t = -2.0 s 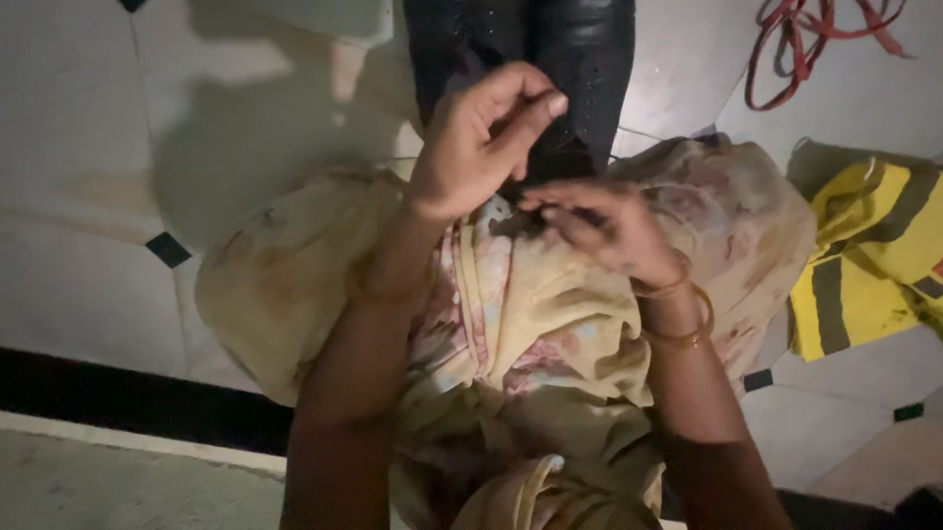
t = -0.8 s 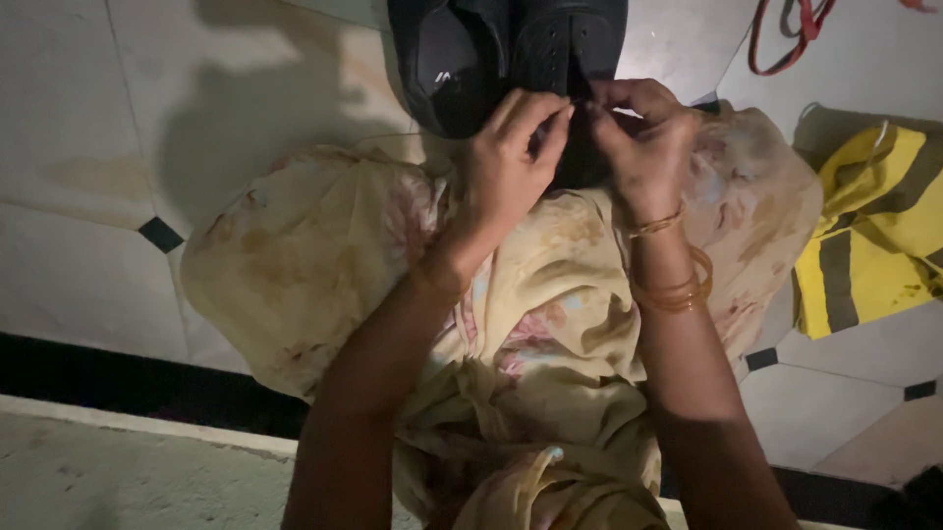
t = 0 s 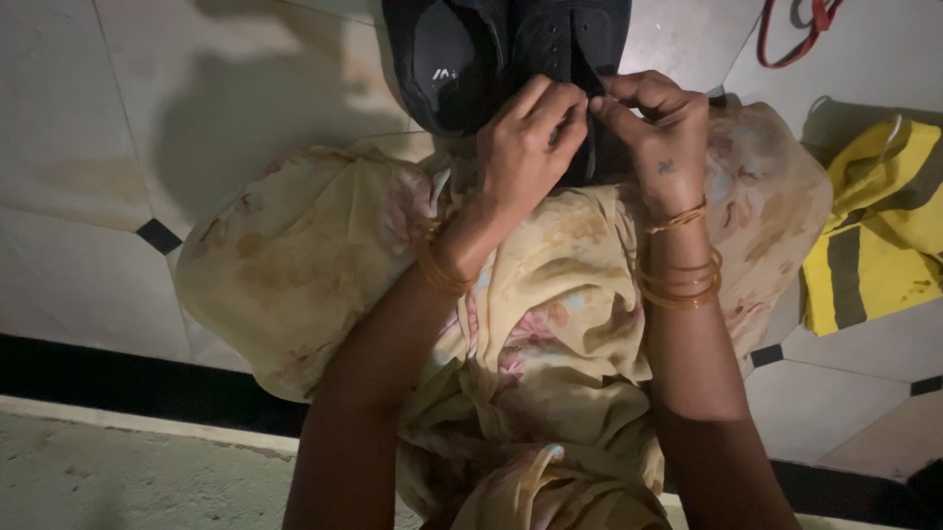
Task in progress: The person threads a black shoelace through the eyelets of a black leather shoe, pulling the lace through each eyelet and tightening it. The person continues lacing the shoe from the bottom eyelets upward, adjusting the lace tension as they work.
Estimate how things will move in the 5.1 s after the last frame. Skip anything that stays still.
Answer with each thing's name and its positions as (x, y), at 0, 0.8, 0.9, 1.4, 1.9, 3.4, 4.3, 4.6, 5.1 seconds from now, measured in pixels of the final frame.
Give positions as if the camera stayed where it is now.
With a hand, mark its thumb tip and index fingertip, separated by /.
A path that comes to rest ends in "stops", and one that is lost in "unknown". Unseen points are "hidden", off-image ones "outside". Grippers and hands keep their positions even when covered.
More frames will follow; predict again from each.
black shoelace: (591, 102) (595, 93) (598, 93) (689, 67) (784, 91) (717, 17) outside outside (596, 67)
black leather shoe: (572, 68) (574, 64) (575, 63) (587, 69) (605, 63) (589, 55) (586, 38) (591, 45) (594, 50)
left hand: (580, 105)/(576, 101) (585, 96)/(580, 87) (586, 96)/(582, 86) (581, 87)/(566, 62) (582, 79)/(573, 71) (568, 91)/(566, 82) (609, 101)/(614, 83) (579, 89)/(599, 62) (591, 74)/(580, 60)
right hand: (598, 105)/(603, 96) (599, 110)/(603, 83) (607, 102)/(606, 82) (827, 36)/(814, 27) (871, 41)/(864, 29) (623, 85)/(623, 68) (626, 48)/(608, 39) (655, 62)/(628, 45) (607, 72)/(621, 74)

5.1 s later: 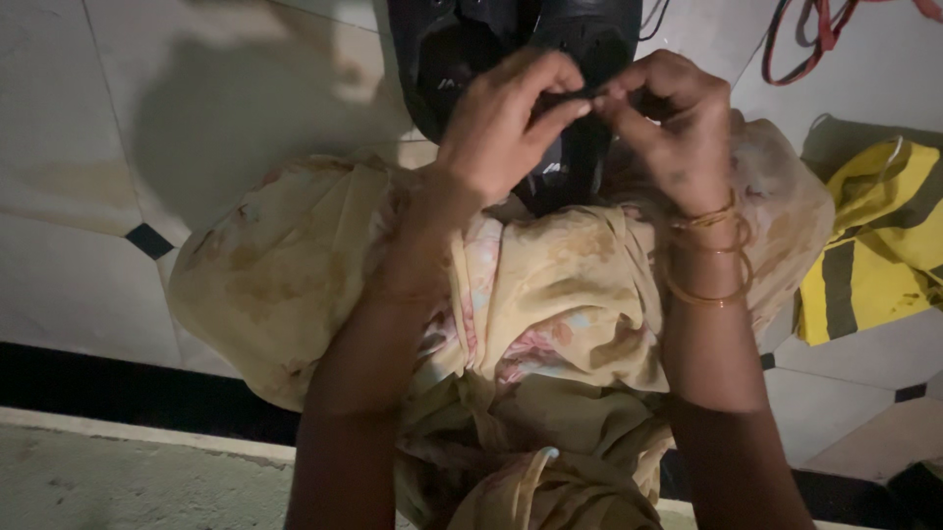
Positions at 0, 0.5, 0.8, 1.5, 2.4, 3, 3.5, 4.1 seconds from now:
black shoelace: (586, 94) (586, 75) (638, 49) (620, 82) (647, 42) (613, 106) (618, 109) (599, 116)
left hand: (581, 102)/(570, 88) (579, 81)/(581, 70) (586, 109)/(588, 98) (588, 114)/(592, 96) (589, 103)/(579, 99) (584, 107)/(571, 105) (572, 115)/(570, 91) (578, 112)/(580, 103)
right hand: (599, 98)/(612, 101) (614, 119)/(620, 111) (638, 76)/(642, 78) (636, 63)/(637, 62) (609, 89)/(627, 91) (650, 113)/(645, 108) (631, 145)/(640, 102) (614, 125)/(624, 111)

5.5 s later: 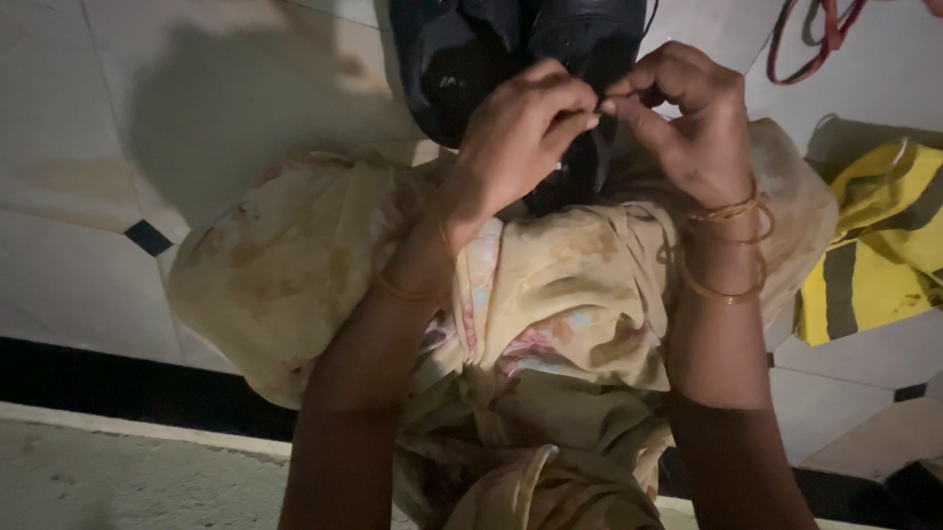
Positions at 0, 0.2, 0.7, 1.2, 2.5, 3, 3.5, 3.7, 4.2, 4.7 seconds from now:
black shoelace: (601, 106) (614, 96) (597, 103) (600, 97) (589, 110) (592, 109) (636, 39) (635, 36) (715, 101) (611, 115)
left hand: (594, 120)/(590, 105) (590, 107)/(583, 94) (589, 106)/(575, 98) (588, 105)/(587, 88) (580, 114)/(565, 107) (553, 102)/(544, 97) (560, 82)/(552, 68) (575, 98)/(560, 96) (571, 211)/(578, 174) (591, 99)/(611, 102)
right hand: (607, 102)/(615, 96) (651, 83)/(668, 76) (609, 124)/(619, 107) (607, 112)/(606, 102) (601, 116)/(614, 106) (631, 114)/(632, 97) (620, 59)/(611, 86) (625, 49)/(606, 80) outside (635, 153)/(605, 150)

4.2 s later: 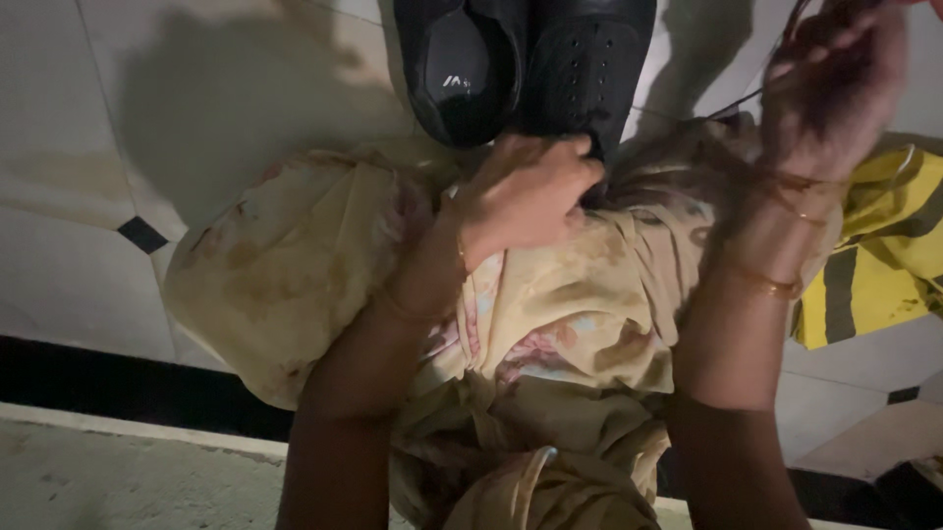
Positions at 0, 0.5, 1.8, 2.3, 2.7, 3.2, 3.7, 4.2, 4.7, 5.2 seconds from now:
black shoelace: (729, 106) (626, 117) (659, 114) (579, 96) (570, 99) (573, 108) (570, 113) (523, 97) (444, 85) (517, 75)
left hand: (578, 213)/(586, 176) (608, 101)/(626, 104) (582, 122)/(573, 100) (565, 107)/(572, 80) (559, 103)/(567, 83) (569, 106)/(572, 86) (559, 107)/(564, 97) (362, 32)/(316, 7) (246, 60)/(162, 12) (513, 85)/(529, 62)
right hand: outside (648, 158)/(619, 153) (731, 53)/(720, 60) (609, 106)/(606, 98) (586, 110)/(603, 95) (582, 110)/(612, 100) (579, 110)/(612, 103) (658, 98)/(658, 90) (667, 77)/(669, 70) (552, 126)/(562, 114)

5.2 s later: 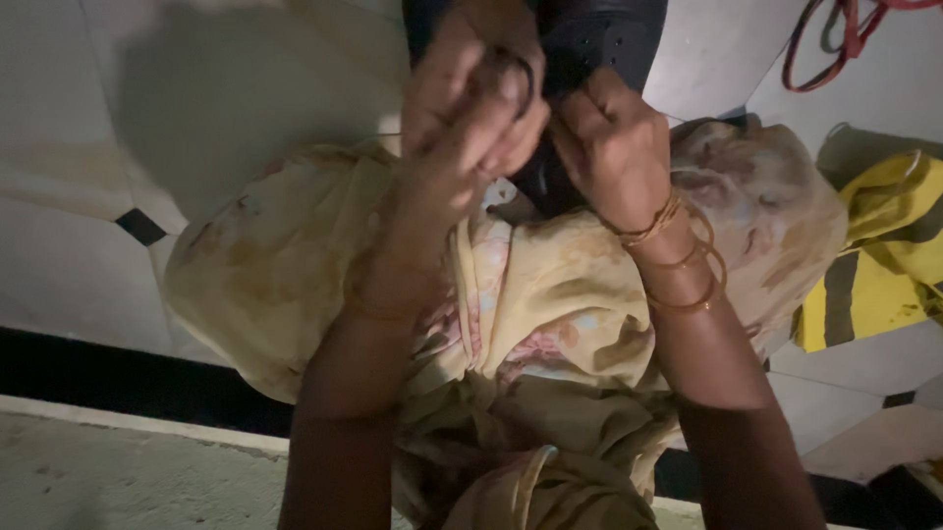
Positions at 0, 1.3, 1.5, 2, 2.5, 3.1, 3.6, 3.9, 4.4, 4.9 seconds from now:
black shoelace: (519, 68) (593, 76) (600, 82) (611, 95) (618, 97) (607, 100) (609, 101) (610, 99) (615, 94) (690, 73)
left hand: (515, 78)/(530, 54) (587, 82)/(569, 72) (585, 98)/(570, 84) (589, 91)/(583, 71) (591, 111)/(604, 87) (583, 101)/(582, 93) (581, 101)/(582, 93) (583, 99)/(584, 88) (602, 107)/(595, 84) (573, 92)/(568, 57)
right hand: (555, 122)/(565, 109) (586, 118)/(612, 92) (580, 115)/(610, 89) (635, 110)/(629, 92) (628, 103)/(617, 92) (623, 105)/(618, 91) (627, 107)/(617, 90) (622, 103)/(618, 88) (636, 91)/(627, 84) (882, 94)/(860, 83)

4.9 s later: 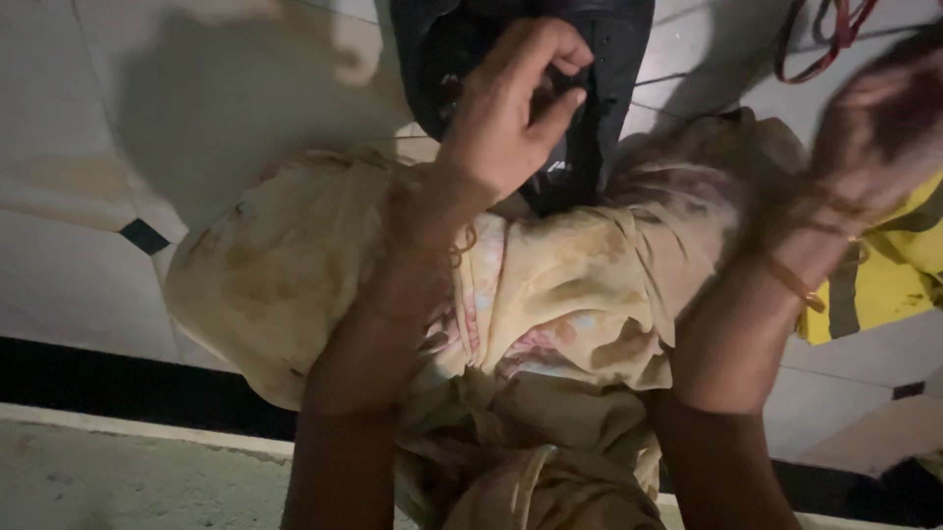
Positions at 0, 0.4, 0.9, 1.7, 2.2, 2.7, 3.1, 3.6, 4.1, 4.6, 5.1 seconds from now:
black shoelace: (693, 74) (694, 110) (735, 123) (677, 52) (585, 87) (584, 93) (584, 93) (582, 99) (585, 96) (536, 84) (346, 104)
left hand: (580, 91)/(577, 56) (572, 78)/(577, 62) (590, 133)/(574, 72) (570, 108)/(585, 69) (566, 97)/(554, 84) (568, 103)/(554, 91) (570, 105)/(557, 91) (573, 113)/(562, 93) (574, 89)/(575, 81) (341, 25)/outside outside/(52, 155)
right hand: (882, 94)/(860, 83) (822, 174)/(810, 167) (790, 212)/(790, 208) (615, 80)/(621, 66) (601, 99)/(615, 87) (594, 101)/(619, 96) (590, 106)/(622, 101) (593, 104)/(616, 103) (589, 105)/(604, 98) (747, 32)/(741, 42) (731, 39)/(712, 44)

